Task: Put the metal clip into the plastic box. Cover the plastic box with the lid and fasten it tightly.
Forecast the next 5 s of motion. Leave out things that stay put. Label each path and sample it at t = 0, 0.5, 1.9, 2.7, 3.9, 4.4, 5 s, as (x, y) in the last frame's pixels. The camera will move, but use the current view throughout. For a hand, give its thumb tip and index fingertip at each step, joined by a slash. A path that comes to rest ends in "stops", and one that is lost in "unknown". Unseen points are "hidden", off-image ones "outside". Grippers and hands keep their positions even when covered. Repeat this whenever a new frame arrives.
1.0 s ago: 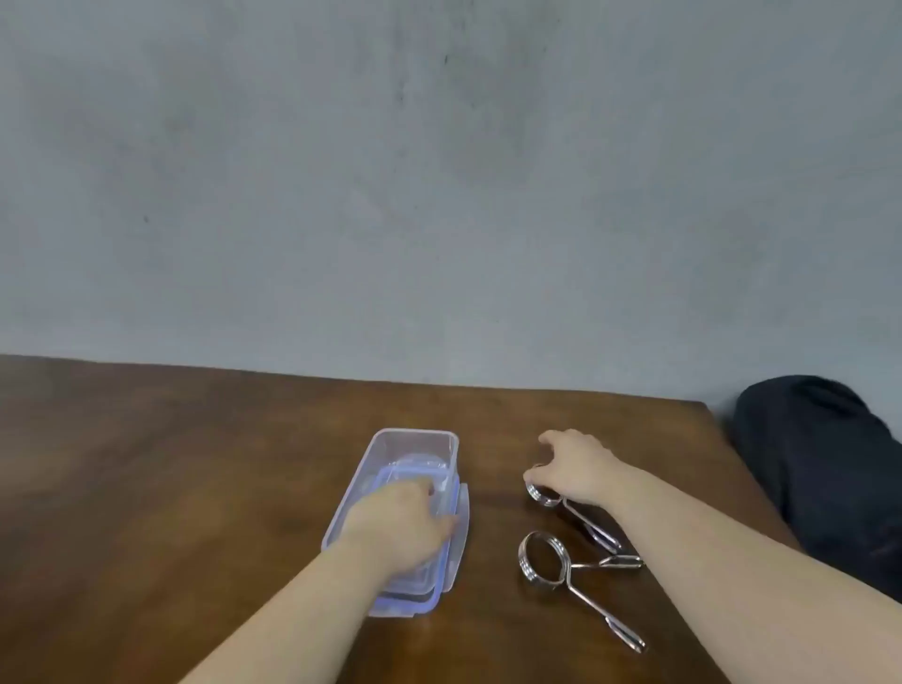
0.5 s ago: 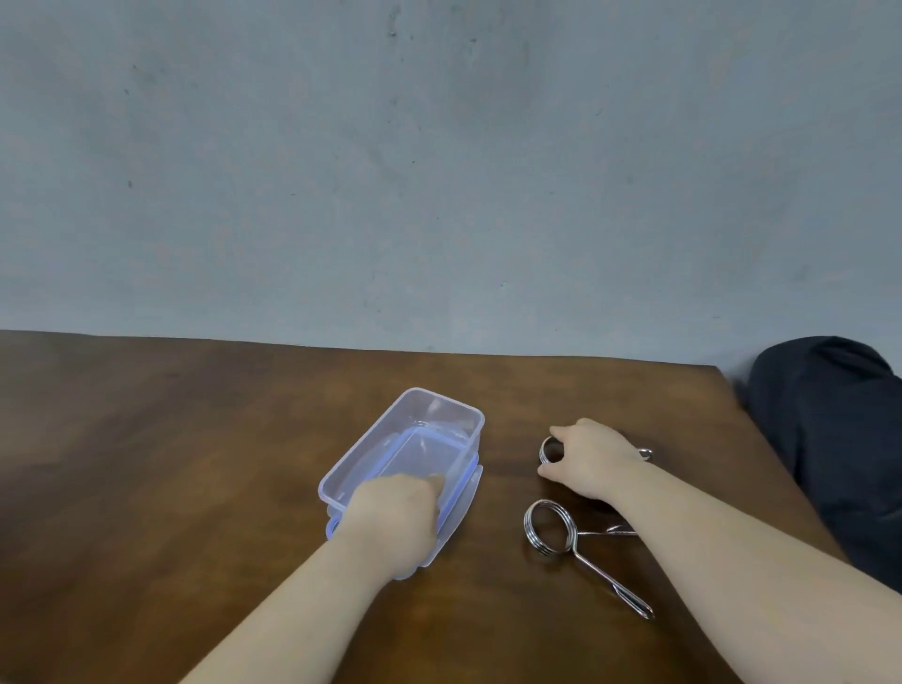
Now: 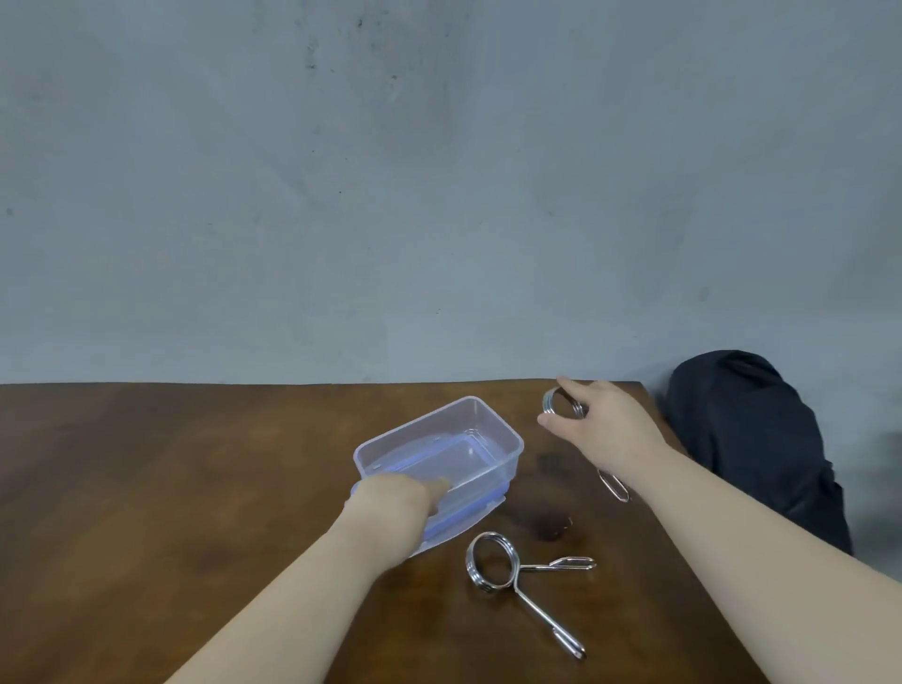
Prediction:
clear plastic box: (440, 460) (498, 471) (493, 471) (502, 466) (498, 467) (499, 467) (523, 449)
clear lid with blue rim: (443, 492) (495, 496) (499, 500) (503, 489) (502, 501) (499, 504) (494, 507)
small metal spring clip: (572, 409) (513, 415) (469, 474) (462, 512) stops
large metal spring clip: (516, 573) (516, 573) (516, 573) (498, 580) (498, 466) (506, 508) (506, 508)
left hand: (392, 516)/(444, 475) (470, 490)/(456, 449) (474, 514)/(456, 451) (473, 517)/(458, 451) (466, 520)/(459, 452) (473, 519)/(441, 448) (463, 539)/(473, 532)
right hand: (541, 411)/(559, 373) (482, 426)/(483, 376) (474, 438)/(468, 448) (482, 607)/(476, 555) (503, 476)/(482, 454) (510, 499)/(536, 505) (534, 471)/(562, 486)

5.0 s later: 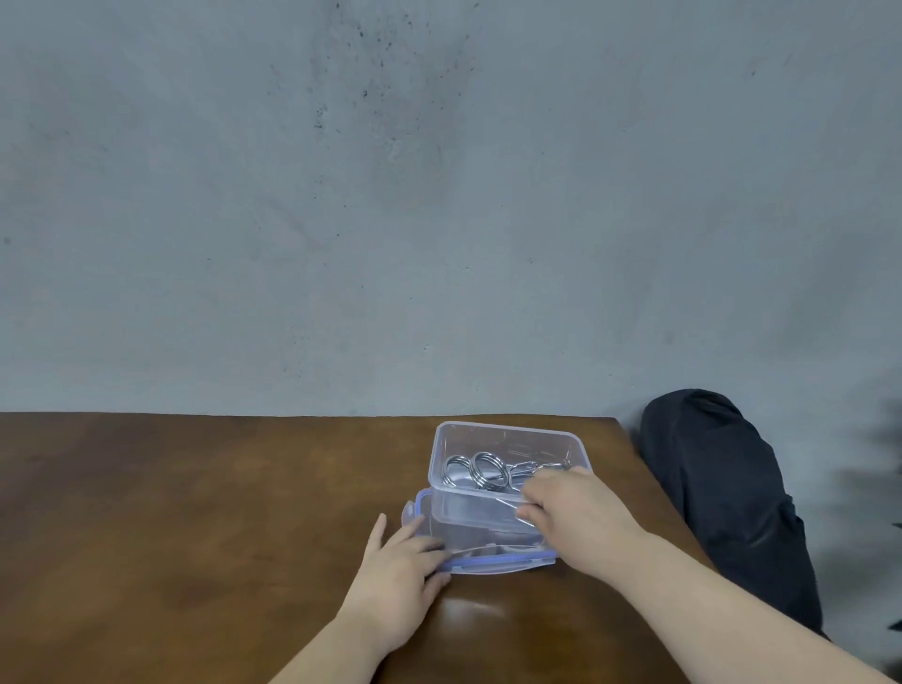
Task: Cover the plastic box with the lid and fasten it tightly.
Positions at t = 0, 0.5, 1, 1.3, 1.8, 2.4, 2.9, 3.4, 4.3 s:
clear plastic box: (507, 477) (497, 509) (495, 545) stops
clear lid with blue rim: (479, 536) (473, 609) (476, 557) (497, 520) (496, 517) (495, 527) (494, 530) (495, 526) (497, 536)
left hand: (449, 570)/(458, 564) (357, 538)/(371, 552) (386, 468)/(402, 494) (423, 439)/(434, 464) (417, 483)/(425, 496) (414, 489)/(425, 497) (425, 496)/(432, 467) (475, 588)/(462, 477) (474, 602)/(473, 473)
right hand: (518, 499)/(543, 513) (514, 555)/(535, 565) (586, 477)/(561, 490) (561, 452)/(543, 457) (545, 467)/(534, 479) (546, 478)/(535, 479) (545, 488)/(528, 467) (521, 572)/(507, 472) (522, 603)/(492, 485)

